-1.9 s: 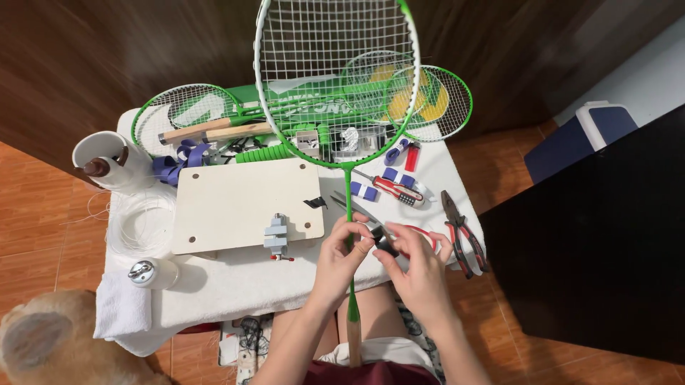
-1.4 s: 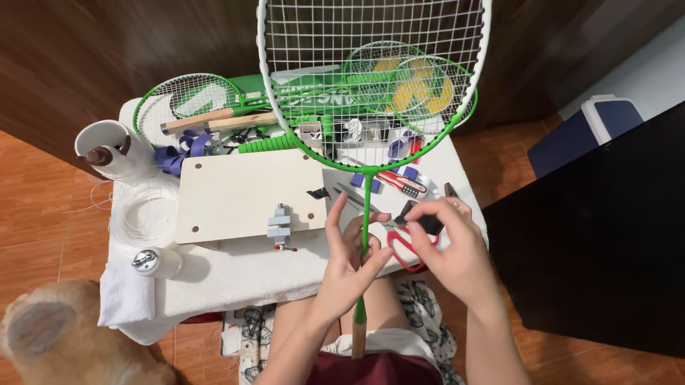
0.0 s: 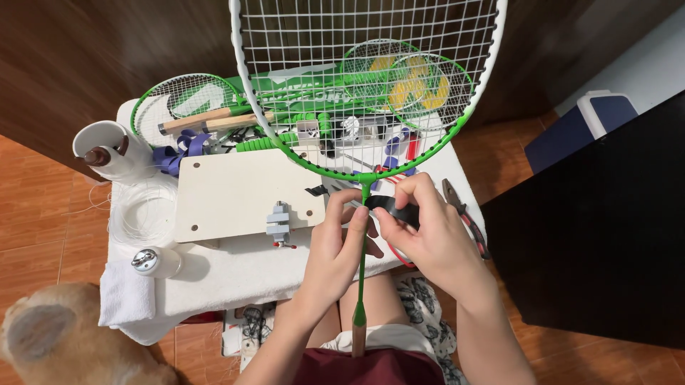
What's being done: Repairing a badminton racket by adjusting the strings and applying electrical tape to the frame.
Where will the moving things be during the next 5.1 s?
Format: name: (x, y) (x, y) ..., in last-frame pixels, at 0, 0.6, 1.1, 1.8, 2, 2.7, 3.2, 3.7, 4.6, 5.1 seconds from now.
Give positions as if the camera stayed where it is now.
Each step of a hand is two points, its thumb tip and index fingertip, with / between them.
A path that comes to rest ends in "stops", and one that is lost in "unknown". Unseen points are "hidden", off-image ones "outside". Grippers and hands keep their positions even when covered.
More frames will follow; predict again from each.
green and white badminton racket: (367, 179) (367, 184) (367, 184) (364, 189) (365, 187) (358, 187) (363, 187) (366, 190) (359, 188) (359, 193)
black electrical tape roll: (406, 215) (406, 216) (407, 218) (392, 216) (393, 217) (382, 218) (385, 221) (392, 230) (392, 222) (391, 218)
left hand: (365, 211)/(365, 198) (357, 208)/(367, 210) (370, 222)/(361, 202) (364, 227)/(358, 203) (365, 228)/(361, 205) (367, 234)/(360, 205) (365, 234)/(359, 206) (370, 237)/(363, 208) (365, 235)/(357, 210) (360, 239)/(358, 210)
right hand: (378, 218)/(402, 201) (379, 221)/(400, 204) (383, 226)/(403, 209) (375, 237)/(398, 218) (376, 235)/(399, 224) (369, 237)/(393, 225) (366, 243)/(392, 233) (373, 243)/(383, 207) (377, 238)/(400, 212) (375, 236)/(393, 212)

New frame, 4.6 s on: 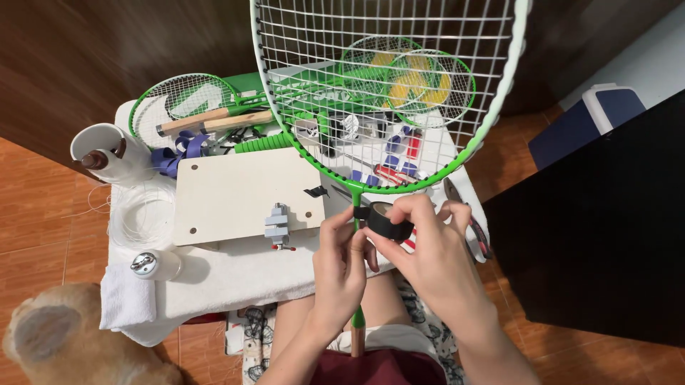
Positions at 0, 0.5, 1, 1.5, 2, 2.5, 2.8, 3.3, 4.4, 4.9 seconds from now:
green and white badminton racket: (356, 187) (356, 192) (349, 191) (343, 188) (348, 195) (344, 193) (352, 193) (352, 193) (350, 181) (346, 185)
black electrical tape roll: (389, 221) (388, 217) (381, 221) (374, 220) (375, 222) (383, 221) (387, 220) (387, 221) (384, 216) (376, 210)
left hand: (363, 235)/(354, 210) (357, 238)/(356, 210) (361, 241)/(352, 210) (349, 236)/(347, 204) (346, 235)/(348, 200) (348, 234)/(347, 208) (349, 234)/(347, 204) (353, 234)/(345, 195) (357, 228)/(360, 220) (355, 227)/(347, 198)
right hand: (374, 238)/(396, 212) (372, 236)/(390, 212) (369, 238)/(387, 205) (371, 237)/(375, 211) (371, 239)/(376, 214) (378, 236)/(380, 214) (382, 238)/(382, 211) (381, 238)/(380, 212) (379, 231)/(378, 207) (374, 231)/(381, 199)

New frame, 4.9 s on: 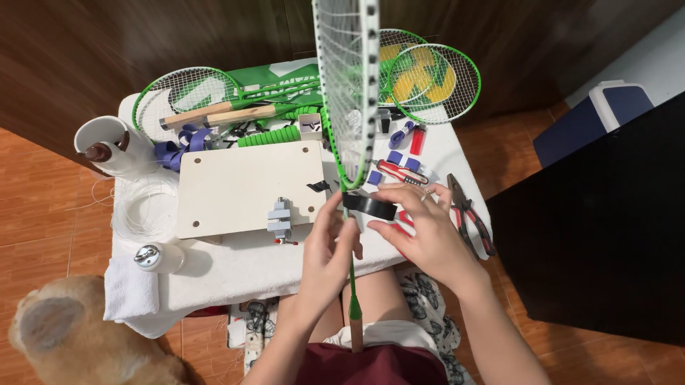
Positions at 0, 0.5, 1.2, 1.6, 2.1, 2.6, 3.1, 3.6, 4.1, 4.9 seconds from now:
left hand: (356, 224)/(347, 195) (352, 224)/(350, 221) (347, 223)/(355, 219) (357, 228)/(350, 225) (352, 226)/(355, 226) (352, 228)/(364, 224) (351, 226)/(358, 227) (350, 228)/(361, 234) (358, 235)/(358, 234) (354, 236)/(364, 242)
right hand: (374, 228)/(381, 196) (378, 225)/(375, 201) (377, 226)/(373, 202) (378, 227)/(374, 201) (376, 226)/(372, 199) (375, 225)/(373, 200) (372, 223)/(366, 196) stops

